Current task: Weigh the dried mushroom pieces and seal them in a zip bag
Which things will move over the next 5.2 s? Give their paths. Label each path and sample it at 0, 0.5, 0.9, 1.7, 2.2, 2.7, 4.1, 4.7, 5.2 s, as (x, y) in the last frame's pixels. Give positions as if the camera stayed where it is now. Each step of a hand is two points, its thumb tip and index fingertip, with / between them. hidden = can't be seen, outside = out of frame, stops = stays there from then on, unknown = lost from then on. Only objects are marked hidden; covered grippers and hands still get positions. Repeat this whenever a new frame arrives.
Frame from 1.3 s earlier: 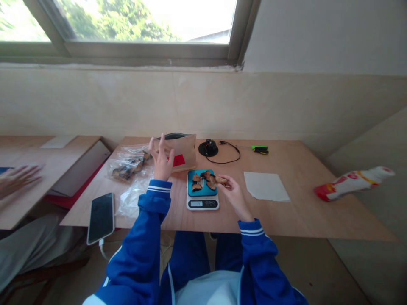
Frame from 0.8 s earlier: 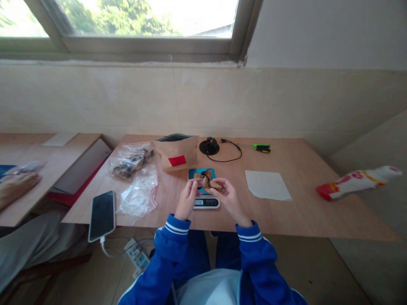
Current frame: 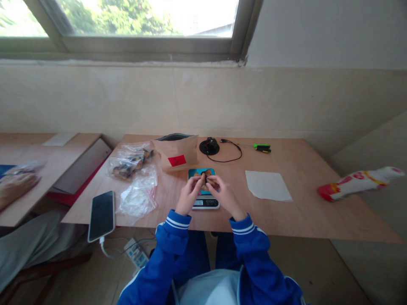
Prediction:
clear zip bag: hidden hidden hidden hidden hidden (142, 189) (182, 190) (182, 187) (187, 176)
left hand: (202, 180)/(203, 179) (196, 190)/(200, 185) (191, 190)/(196, 184) (183, 196)/(189, 193) (162, 202)/(165, 195) (162, 190)/(155, 181) (194, 199)/(193, 208) (189, 195)/(192, 205) (196, 177)/(199, 185)
right hand: (207, 184)/(206, 180) (209, 187)/(209, 183) (212, 185)/(209, 180) (225, 188)/(218, 183) (229, 195)/(221, 193) (233, 196)/(224, 193) (198, 204)/(188, 189) (190, 201)/(180, 191) (196, 181)/(195, 175)

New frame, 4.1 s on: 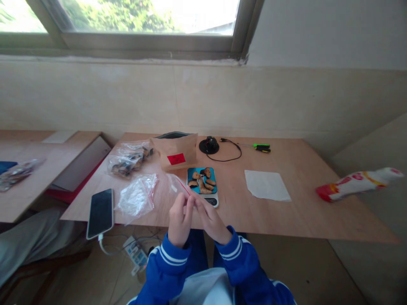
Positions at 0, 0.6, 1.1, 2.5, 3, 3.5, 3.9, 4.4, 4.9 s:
dried mushroom pieces: (202, 180) (202, 180) (202, 180) (202, 180) (199, 179) (204, 181) (218, 169) (211, 161) (198, 167)
clear zip bag: (180, 188) (180, 186) (185, 174) (192, 177) (167, 178) (176, 177) (178, 178) (193, 178) (196, 183)
left hand: (192, 198)/(191, 207) (187, 193)/(191, 203) (195, 175)/(198, 184) (178, 174)/(180, 171) (150, 174)/(154, 177) (159, 173)/(163, 172) (161, 174)/(165, 172) (181, 172)/(185, 170) (181, 171)/(187, 168)
right hand: (196, 202)/(187, 188) (188, 199)/(179, 190) (195, 179)/(194, 174) (211, 161)/(202, 156) (194, 192)/(191, 175) (200, 186)/(200, 181) (212, 167)/(215, 164) (217, 149)/(210, 149) (191, 173)/(188, 165)

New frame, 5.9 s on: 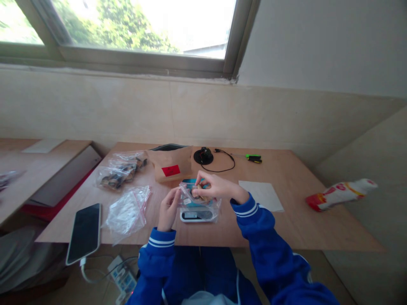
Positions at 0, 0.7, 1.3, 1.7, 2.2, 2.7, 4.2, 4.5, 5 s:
dried mushroom pieces: (200, 194) (199, 199) (198, 205) (203, 199) (201, 208) (196, 192) (186, 186) (191, 188) (196, 188)
clear zip bag: (199, 204) (197, 202) (196, 206) (199, 198) (202, 202) (198, 193) (185, 188) (193, 191) (194, 191)
left hand: (182, 192)/(185, 187) (182, 190)/(185, 189) (181, 190)/(183, 192) (191, 205)/(197, 204) (200, 215)/(204, 214) (196, 199)/(203, 198) (184, 193)/(185, 189) (192, 196)/(195, 191) (193, 200)/(199, 197)
right hand: (193, 194)/(197, 187) (205, 170)/(205, 167) (201, 193)/(200, 192) (206, 187)/(206, 188) (210, 179)/(211, 180) (196, 186)/(194, 176) (213, 171)/(213, 163) (202, 177)/(197, 173) (208, 187)/(205, 187)

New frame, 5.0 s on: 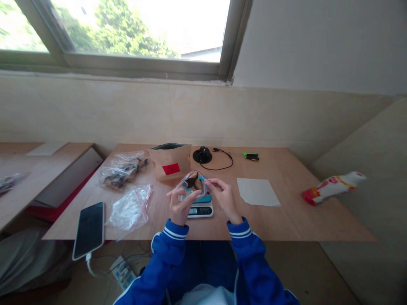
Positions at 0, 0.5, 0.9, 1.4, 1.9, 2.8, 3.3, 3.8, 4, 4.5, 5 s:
dried mushroom pieces: (195, 184) (203, 184) (212, 189) (214, 195) (209, 194) (205, 203) (201, 202) (204, 202) (201, 199) (203, 202) (210, 197)
clear zip bag: (193, 186) (200, 186) (209, 188) (211, 195) (208, 194) (207, 200) (203, 198) (204, 202) (202, 199) (202, 200) (208, 194)
left hand: (193, 195)/(198, 191) (191, 196)/(193, 190) (189, 191)/(191, 188) (192, 185)/(191, 188) (184, 186)/(191, 186) (192, 192)/(192, 191) (184, 182)/(185, 187) (188, 188)/(189, 191) (176, 185)/(179, 191) (177, 186)/(178, 194) (185, 187)/(185, 191)
right hand: (206, 183)/(204, 183) (222, 180)/(218, 180) (234, 180)/(228, 180) (238, 182)/(232, 183) (235, 182)/(229, 185) (235, 185)/(232, 189) (227, 183)/(226, 188) (218, 191)/(215, 192) (226, 187)/(221, 188) (228, 188)/(224, 188) (234, 183)/(228, 182)

